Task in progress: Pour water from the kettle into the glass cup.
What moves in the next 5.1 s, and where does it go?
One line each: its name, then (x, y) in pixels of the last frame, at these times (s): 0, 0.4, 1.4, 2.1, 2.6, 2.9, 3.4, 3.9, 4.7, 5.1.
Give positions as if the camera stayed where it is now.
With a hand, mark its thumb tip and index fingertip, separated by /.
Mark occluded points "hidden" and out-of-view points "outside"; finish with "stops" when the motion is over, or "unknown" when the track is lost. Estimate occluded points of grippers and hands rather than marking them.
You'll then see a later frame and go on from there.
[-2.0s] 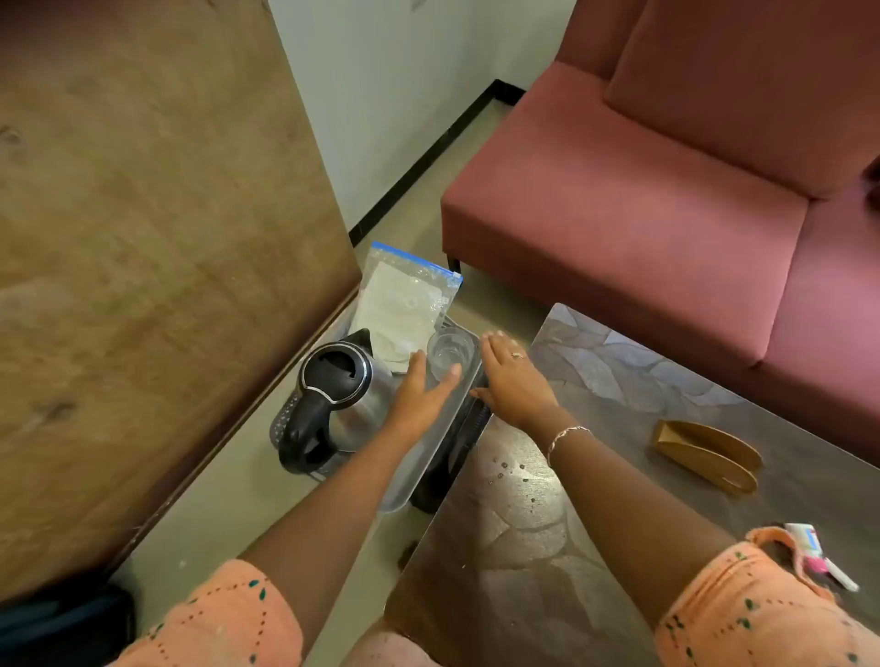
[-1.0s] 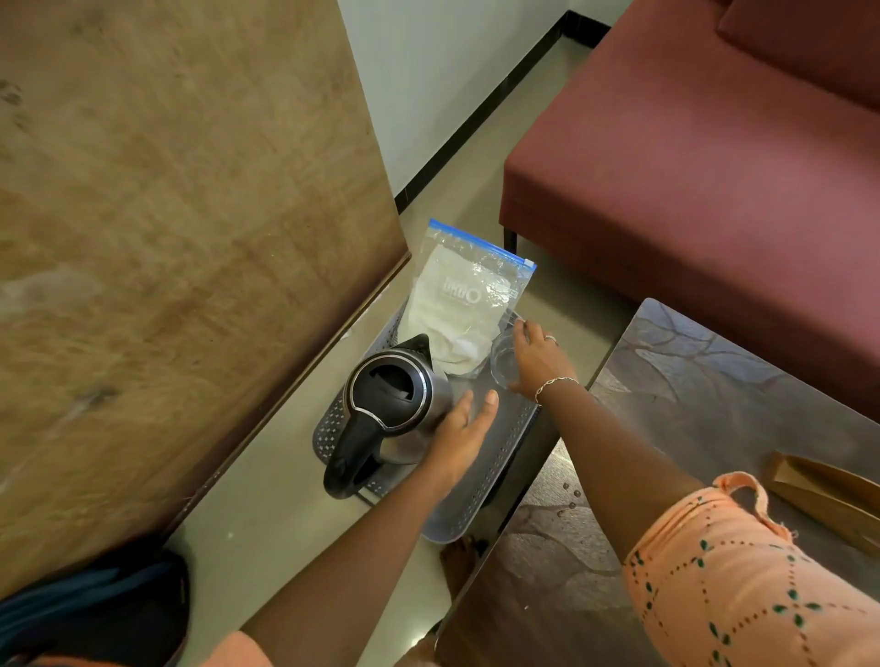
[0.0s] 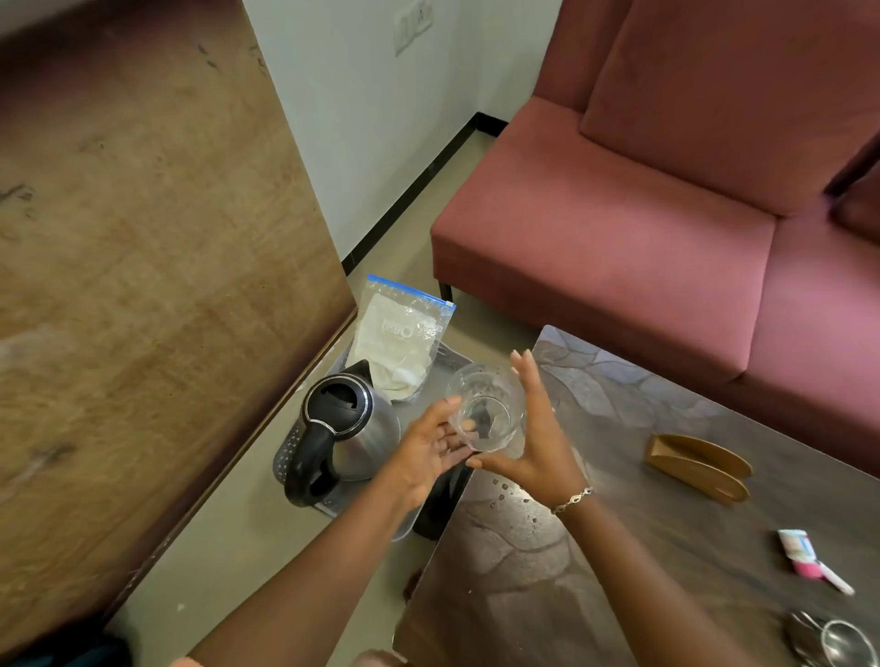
clear glass cup: (487, 410) (516, 442) (565, 452) (770, 484) outside outside outside outside outside outside
steel kettle with black handle: (345, 430) (345, 430) (353, 429) (447, 403) (676, 449) (777, 502) outside outside outside outside
left hand: (470, 408)/(473, 406) (442, 400)/(476, 427) (317, 491)/(317, 466) (388, 442)/(403, 396) (802, 408)/(818, 350) outside outside unknown
right hand: (458, 456)/(510, 355) (485, 488)/(528, 400) (519, 503)/(590, 408) (733, 558)/(826, 444) outside outside outside outside outside outside

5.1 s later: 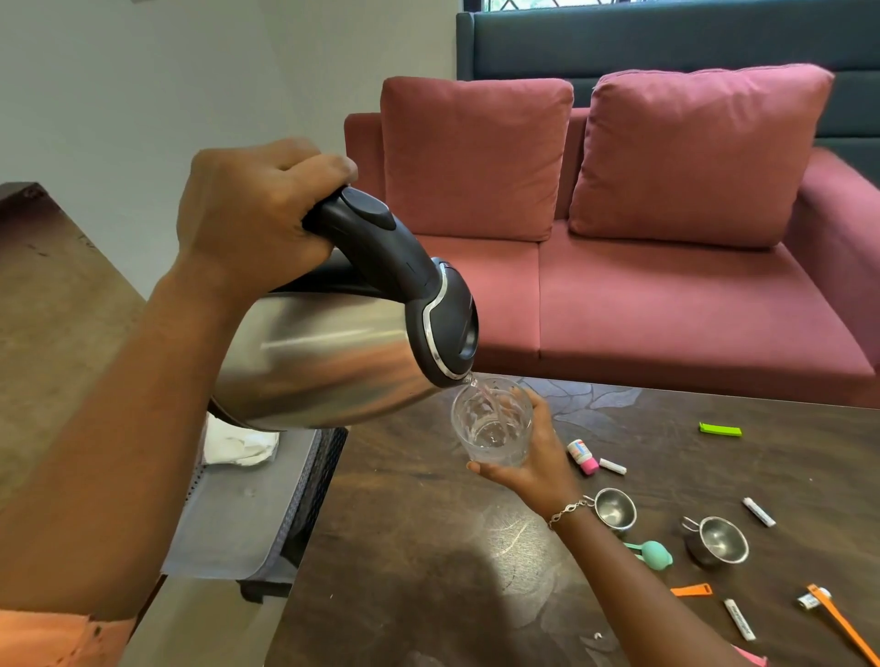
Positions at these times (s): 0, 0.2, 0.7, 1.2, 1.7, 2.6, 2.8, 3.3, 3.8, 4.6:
clear glass cup: (494, 422) (493, 426) (496, 431) (500, 430) (501, 437) (508, 445) (508, 446) (512, 451) stops
steel kettle with black handle: (346, 333) (346, 335) (345, 337) (347, 329) (347, 330) (352, 329) (353, 326) (349, 327) (354, 321) (354, 306)
left hand: (322, 193)/(346, 178) (324, 194)/(345, 180) (327, 191)/(347, 178) (333, 184)/(356, 164) (340, 177)/(358, 160) (362, 163)/(358, 162) (346, 162)/(348, 163) (323, 191)/(335, 174) (326, 184)/(335, 167) (339, 172)/(342, 147)
right hand: (463, 469)/(504, 393) (465, 472)/(504, 396) (469, 475)/(507, 399) (474, 475)/(511, 399) (476, 482)/(513, 405) (481, 487)/(519, 413) (481, 489)/(519, 415) (483, 494)/(524, 419) (486, 495)/(524, 422) (489, 494)/(528, 424)

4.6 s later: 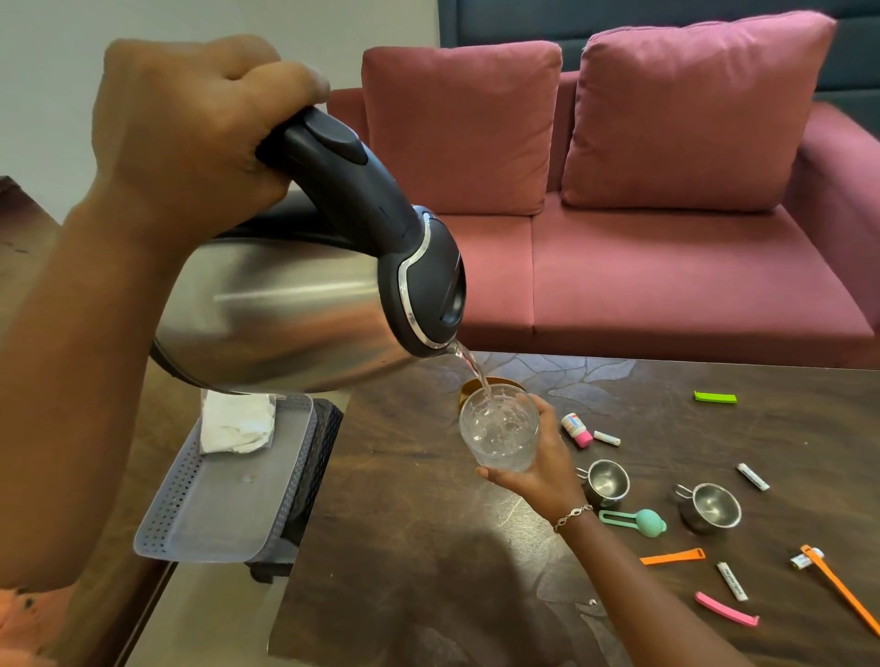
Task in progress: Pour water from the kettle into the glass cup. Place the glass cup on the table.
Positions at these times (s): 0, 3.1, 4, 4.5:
clear glass cup: (499, 428) (495, 440) (453, 432) (356, 420)
steel kettle with black handle: (311, 285) (314, 295) (269, 411) (184, 431)
left hand: (278, 140)/(282, 112) (255, 125)/(267, 114) (188, 338)/(201, 312) (119, 446)/(108, 420)
right hand: (473, 471)/(511, 400) (469, 483)/(510, 409) (421, 475)/(462, 402) (323, 463)/(372, 389)

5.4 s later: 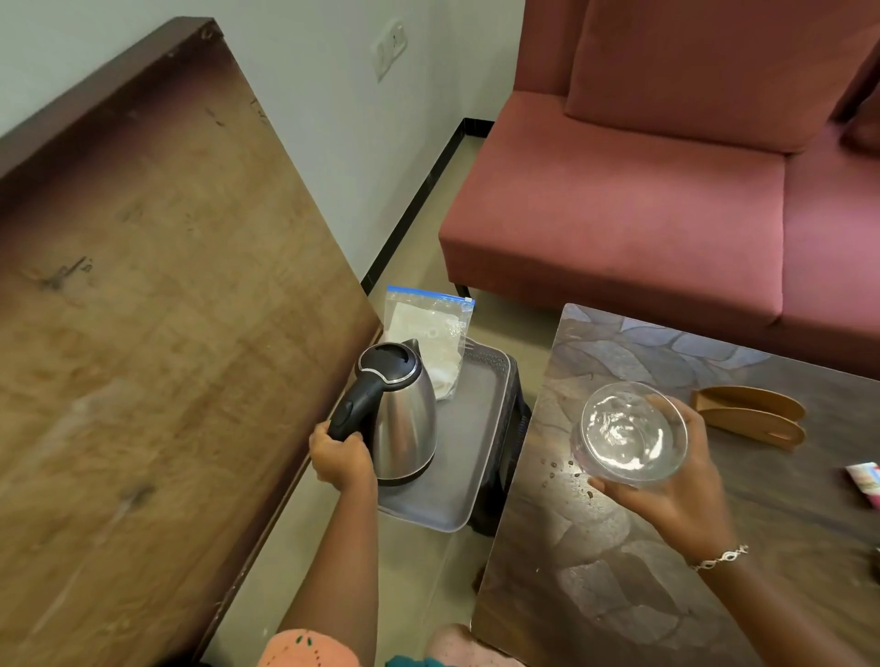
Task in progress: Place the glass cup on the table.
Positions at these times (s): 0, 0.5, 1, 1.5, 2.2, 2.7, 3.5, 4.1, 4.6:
clear glass cup: (630, 436) (614, 441) (591, 442) (601, 449) (724, 480) (850, 522) (811, 550) (783, 536) (791, 537)
steel kettle with black handle: (393, 413) (382, 430) (391, 428) (394, 428) (393, 435) stops
left hand: (361, 441)/(346, 423) (353, 462)/(336, 455) (372, 468)/(348, 469) (379, 478)/(350, 466) (686, 447)/(671, 452) (820, 511)/(793, 508) (845, 606)/(757, 497) (794, 610)/(766, 508) (801, 607)/(778, 510)
right hand: (600, 487)/(643, 390) (582, 497)/(632, 397) (553, 501)/(604, 398) (564, 507)/(614, 408) (683, 529)/(740, 434) (834, 584)/(869, 470) (810, 588)/(812, 502) (785, 571)/(795, 508) (793, 556)/(806, 498)

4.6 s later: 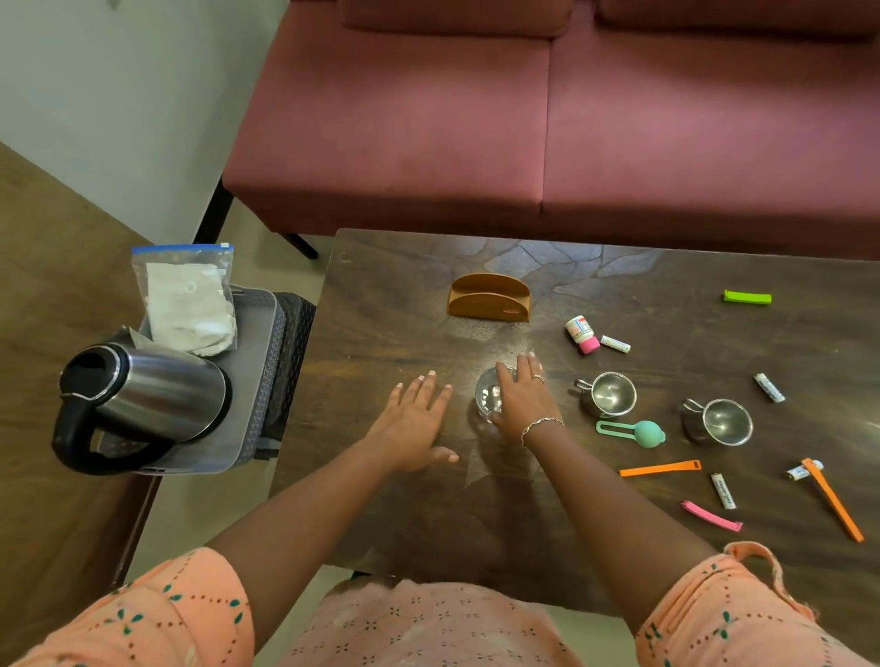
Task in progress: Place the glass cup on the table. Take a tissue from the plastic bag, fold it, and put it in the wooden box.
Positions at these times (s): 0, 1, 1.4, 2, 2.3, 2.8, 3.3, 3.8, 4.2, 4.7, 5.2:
blue-zip plastic bag of tissues: (187, 298) (187, 298) (187, 298) (187, 296) (172, 298) (166, 280) (261, 298) (331, 334) (373, 338) (453, 289) (440, 290)
left hand: (458, 448)/(450, 375) (251, 348)/(229, 293) (155, 300)/(130, 273) (152, 302)/(138, 292) (151, 300)/(130, 284) (110, 232)/(114, 206) (233, 239)/(235, 238) (326, 250)/(320, 250) (384, 247)/(361, 249) (336, 298)/(313, 310) (348, 250)/(374, 248)
right hand: (487, 410)/(501, 360) (290, 345)/(286, 304) (213, 300)/(237, 270) (196, 285)/(218, 275) (192, 266)/(185, 266) (175, 249)/(177, 259) (242, 236)/(220, 218) (317, 241)/(306, 245) (381, 229)/(371, 241) (539, 132)/(538, 138) (487, 144)/(486, 154)

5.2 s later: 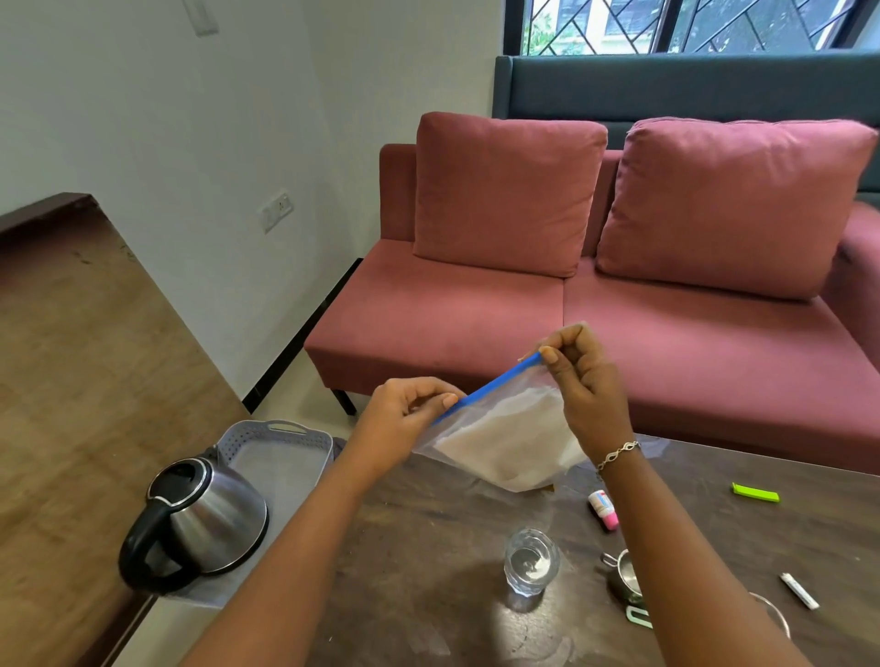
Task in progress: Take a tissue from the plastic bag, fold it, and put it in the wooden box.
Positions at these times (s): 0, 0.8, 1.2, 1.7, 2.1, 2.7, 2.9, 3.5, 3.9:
blue-zip plastic bag of tissues: (506, 429) (510, 446) (488, 492) (480, 467) (479, 436) (467, 471) (468, 472) (479, 491) (467, 480)
left hand: (454, 397)/(469, 398) (473, 424)/(491, 419) (486, 416)/(501, 425) (472, 417)/(478, 422) (482, 427)/(490, 414) (473, 424)/(480, 404) (479, 422)/(484, 402) (474, 430)/(484, 417) (427, 428)/(445, 409)
right hand: (542, 350)/(543, 354) (520, 366)/(522, 373) (506, 372)/(509, 379) (510, 398)/(511, 398) (481, 428)/(471, 429) (484, 428)/(474, 427) (485, 429)/(475, 426) (479, 440)/(474, 439) (494, 447)/(493, 451)

